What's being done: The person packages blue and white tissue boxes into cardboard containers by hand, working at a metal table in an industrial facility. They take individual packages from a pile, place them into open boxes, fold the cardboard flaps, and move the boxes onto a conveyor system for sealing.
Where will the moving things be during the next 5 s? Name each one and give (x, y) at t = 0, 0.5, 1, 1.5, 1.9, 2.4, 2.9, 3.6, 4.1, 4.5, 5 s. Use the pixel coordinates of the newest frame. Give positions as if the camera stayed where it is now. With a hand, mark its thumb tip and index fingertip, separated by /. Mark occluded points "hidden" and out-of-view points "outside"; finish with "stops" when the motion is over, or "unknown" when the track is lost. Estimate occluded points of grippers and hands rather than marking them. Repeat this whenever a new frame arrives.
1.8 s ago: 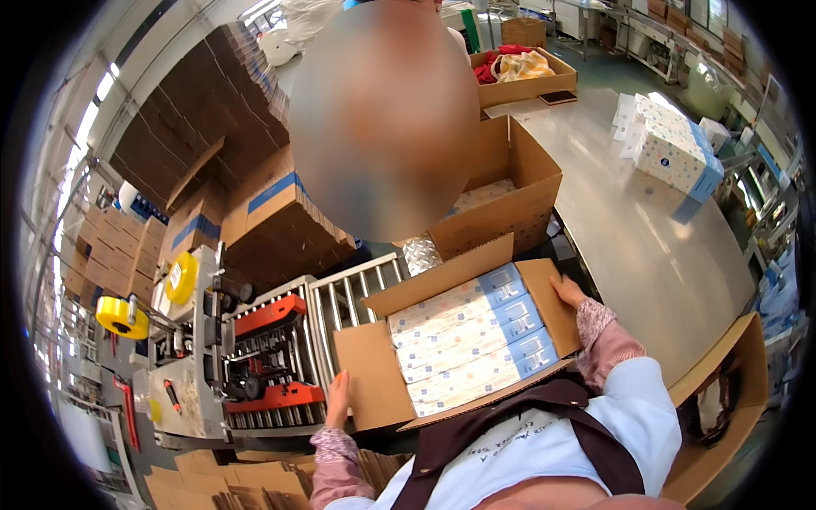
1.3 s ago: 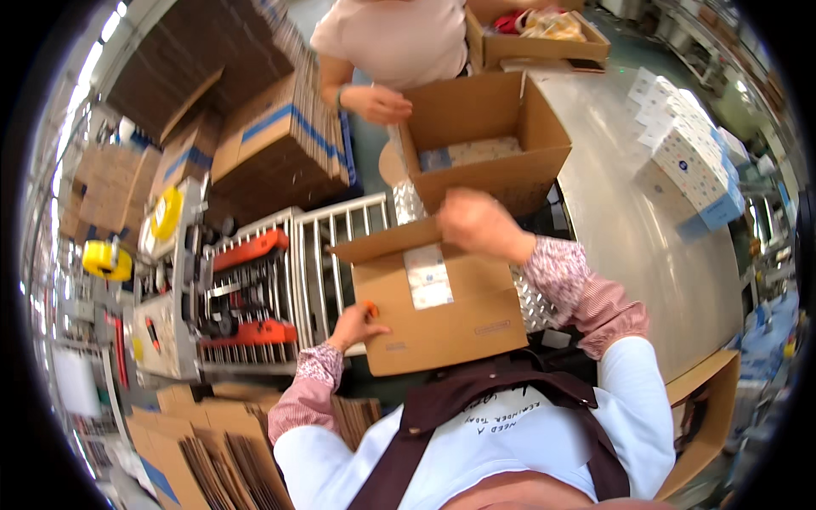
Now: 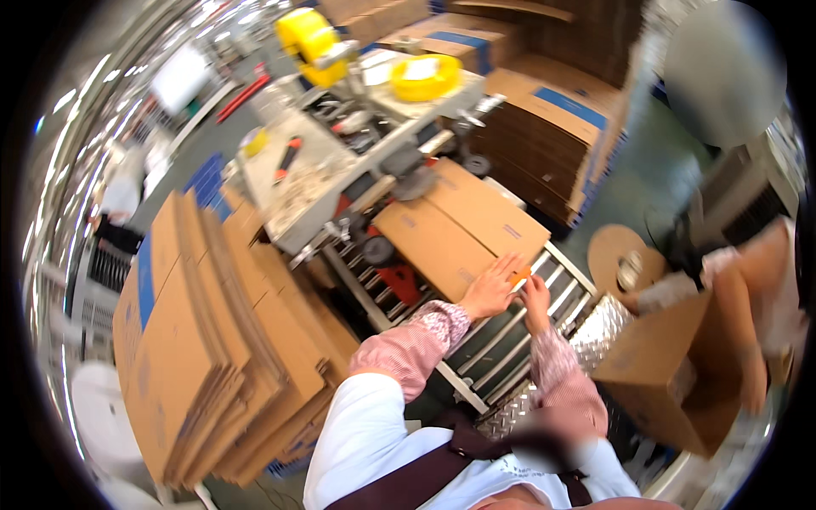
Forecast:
cardboard carton with blue stripe: (459, 229) (437, 294) (437, 294) hidden hidden hidden hidden hidden hidden hidden hidden
cardboard carton with blue stripe: (159, 331) (159, 331) (262, 466) (558, 435) (611, 475) (612, 470) (596, 456) (601, 437) (573, 473) (555, 445) (589, 473)
left hand: (517, 286)/(523, 265) (347, 361)/(317, 348) (314, 503)/(306, 486) (469, 494)/(476, 478) (573, 434)/(587, 396) (555, 383)/(545, 366) (499, 492)/(542, 461) (512, 361)/(509, 362) (585, 509)/(582, 499) (471, 354)/(469, 337) (532, 413)/(549, 385)
right hand: (525, 279)/(526, 277) (551, 419)/(547, 417) (460, 433)/(443, 427) (672, 505)/(681, 498) (651, 489)/(666, 485) outside (599, 464)/(609, 459) (650, 475)/(654, 465) (592, 485)/(628, 461) (601, 486)/(628, 468) (639, 495)/(657, 482)

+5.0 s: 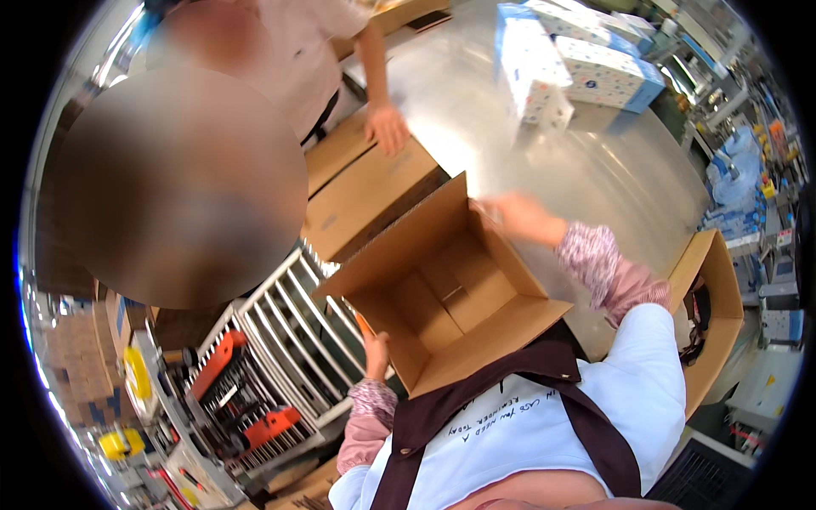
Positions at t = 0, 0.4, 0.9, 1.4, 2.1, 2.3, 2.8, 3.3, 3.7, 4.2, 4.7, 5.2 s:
cardboard carton with blue stripe: (444, 291) (418, 292) stops
blue and white tissue pack: (533, 66) (526, 44) (516, 107) (440, 293) (457, 327) (484, 297) (484, 297) (484, 297) hidden hidden hidden hidden
blue and white tissue pack: (606, 74) (606, 74) (599, 86) (584, 142) (433, 304) (448, 282) (448, 282) (448, 282) hidden hidden hidden hidden
blue and white tissue pack: hidden (590, 45) (590, 45) (590, 45) (590, 45) (590, 45) (585, 70) (618, 70) (489, 292) (466, 333) (468, 321) (468, 321)
blue and white tissue pack: hidden hidden (597, 30) (597, 30) (597, 30) (597, 30) (597, 30) (590, 58) (602, 154) (400, 280) (447, 294) (447, 294)
left hand: (379, 338)/(357, 317) (443, 240)/(425, 225) (502, 128)/(458, 84) (394, 330)/(386, 293) (454, 333)/(453, 312) (454, 320)/(462, 297) (549, 119)/(569, 76) (535, 121)/(508, 51) (430, 342)/(403, 279) (441, 314)/(432, 292) (446, 326)/(435, 303) (441, 308)/(431, 286)
right hand: (493, 221)/(487, 193) (527, 97)/(520, 71) (573, 88)/(582, 53) (608, 132)/(591, 132) (448, 284)/(436, 279) (539, 99)/(541, 81) (578, 111)/(565, 80) (589, 99)/(583, 64) (610, 175)/(611, 119) (426, 283)/(386, 286) (552, 223)/(548, 206) (622, 332)/(621, 335)

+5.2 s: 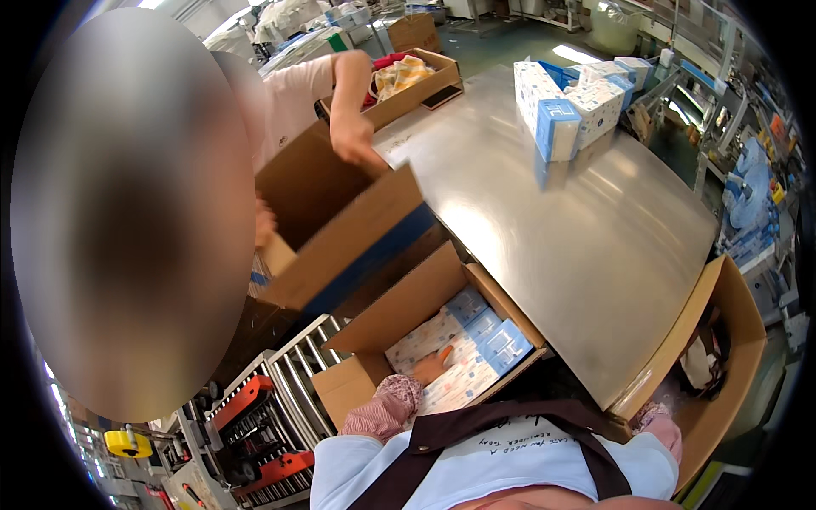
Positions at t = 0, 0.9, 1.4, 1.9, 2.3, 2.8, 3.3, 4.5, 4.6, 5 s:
blue and white tissue pack: (594, 110) (594, 110) (594, 110) (594, 110) (594, 110) (574, 136) (520, 201) (414, 362) (414, 367) (400, 390)
blue and white tissue pack: hidden (597, 139) (597, 139) (597, 139) (608, 118) (606, 153) (583, 199) (445, 394) (443, 397) (427, 416)
left hand: (458, 366)/(450, 347) (443, 358)/(439, 350) (475, 281)/(478, 293) (423, 362)/(415, 354) (557, 174)/(549, 155) (573, 200)/(547, 180) (528, 270)/(493, 215) (394, 365)/(375, 350) (389, 370)/(370, 354) (379, 388)/(353, 372)
right hand: (645, 374)/(645, 377) (701, 337)/(710, 325) (493, 296)/(489, 274) (713, 359)/(711, 359) (610, 136)/(611, 125) (608, 209)/(606, 181) (594, 250)/(589, 200) (442, 338)/(442, 301) (439, 335)/(435, 301) (422, 352)/(408, 331)

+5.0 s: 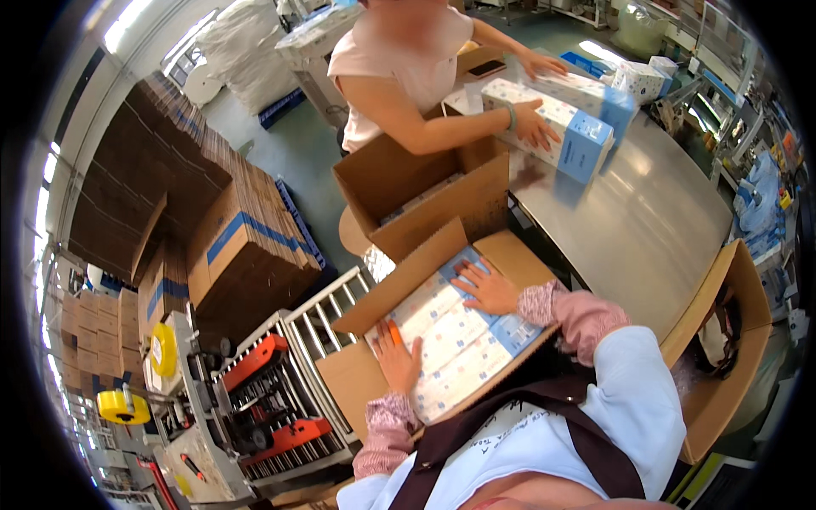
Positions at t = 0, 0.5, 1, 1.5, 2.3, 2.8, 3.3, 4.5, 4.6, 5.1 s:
cardboard carton with blue stripe: (444, 331) (442, 334) (446, 344) (424, 346) (273, 383) (255, 396) (255, 396) hidden hidden hidden
cardboard carton with blue stripe: hidden hidden outside outside outside outside outside (439, 308) (444, 299) (405, 339)
left hand: (419, 340)/(391, 322) (421, 424)/(395, 382) (406, 384)/(378, 381) (333, 356)/(342, 364) (294, 370)/(277, 357) (495, 386)/(491, 380) outside (372, 357)/(336, 339) (354, 345)/(331, 330) (318, 369)/(308, 375)
right hand: (468, 301)/(456, 278) (504, 285)/(495, 273) (477, 303)/(474, 293) (459, 298)/(462, 292) (334, 364)/(314, 345) (494, 388)/(486, 382) (470, 356)/(459, 349) (483, 224)/(472, 217) (484, 245)/(457, 226) (468, 372)/(477, 349)

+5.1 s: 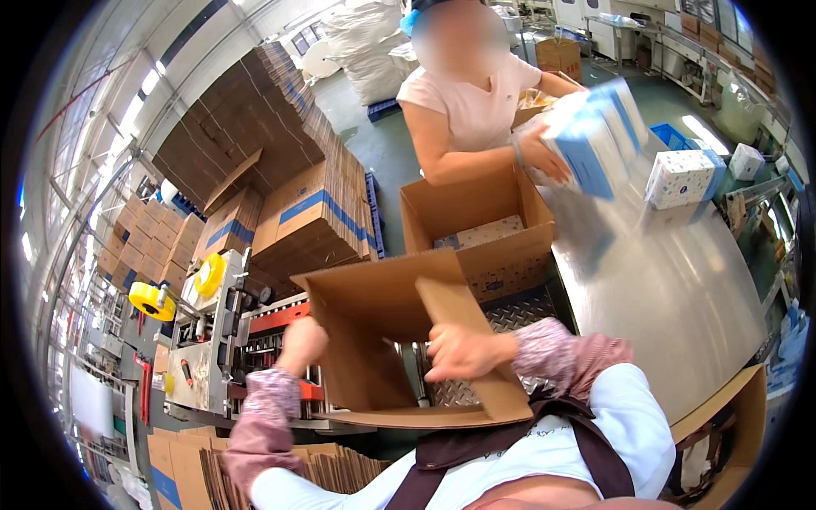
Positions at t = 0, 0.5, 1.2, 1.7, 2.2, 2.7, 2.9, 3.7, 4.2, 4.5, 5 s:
cardboard carton with blue stripe: (408, 342) (420, 354) (482, 323) (436, 343) (455, 360) (487, 349) (502, 346) (479, 345) stops
blue and white tissue pack: (682, 178) (682, 178) (682, 178) (682, 178) (682, 178) (682, 178) (651, 188) (645, 189) (496, 284) (498, 373) (509, 380)
blue and white tissue pack: hidden (706, 167) (706, 167) (706, 167) (706, 167) (706, 167) (706, 167) (712, 185) (674, 263) (509, 218) (515, 336)
left hand: (329, 337)/(319, 338) (413, 371)/(405, 325) (375, 371)/(385, 377) (530, 336)/(530, 351) (350, 369)/(339, 364) (420, 380)/(420, 359) (445, 366)/(446, 351) (623, 216)/(623, 161) (456, 324)/(445, 267) (500, 388)/(499, 358) (509, 367)/(515, 360)
right hand: (435, 384)/(454, 371) (402, 265)/(410, 259) (562, 272)/(561, 274) (502, 318)/(505, 272) (547, 329)/(547, 296) (554, 341)/(559, 315) (636, 207)/(628, 177) (687, 199)/(688, 193) (678, 275)/(698, 232) (552, 284)/(567, 216) (531, 316)/(519, 305)

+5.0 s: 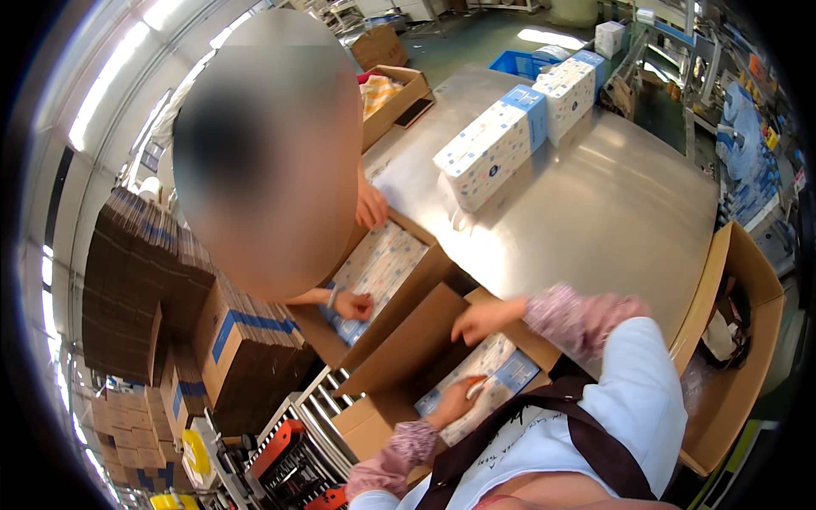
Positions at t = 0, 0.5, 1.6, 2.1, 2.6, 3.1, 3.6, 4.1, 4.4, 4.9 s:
blue and white tissue pack: (491, 147) (500, 135) (425, 452) (459, 445) (417, 477) stops
blue and white tissue pack: (567, 92) (577, 77) (560, 200) (366, 409) (452, 371) (451, 363) stops
left hand: (482, 390)/(483, 379) (489, 173)/(468, 137) (441, 425)/(412, 386) (458, 375)/(443, 359) (485, 395)/(476, 374) (474, 402)/(457, 376) (465, 396)/(458, 375) (461, 396)/(456, 377) (464, 396)/(460, 376) (470, 403)/(456, 379)
right hand: (469, 343)/(452, 338) (533, 98)/(536, 91) (615, 245)/(635, 190) (460, 367)/(416, 354) (461, 364)/(442, 363) (642, 216)/(639, 204) (691, 351)/(694, 350) (689, 359)/(686, 362) (734, 314)/(727, 313) (497, 343)/(483, 332)

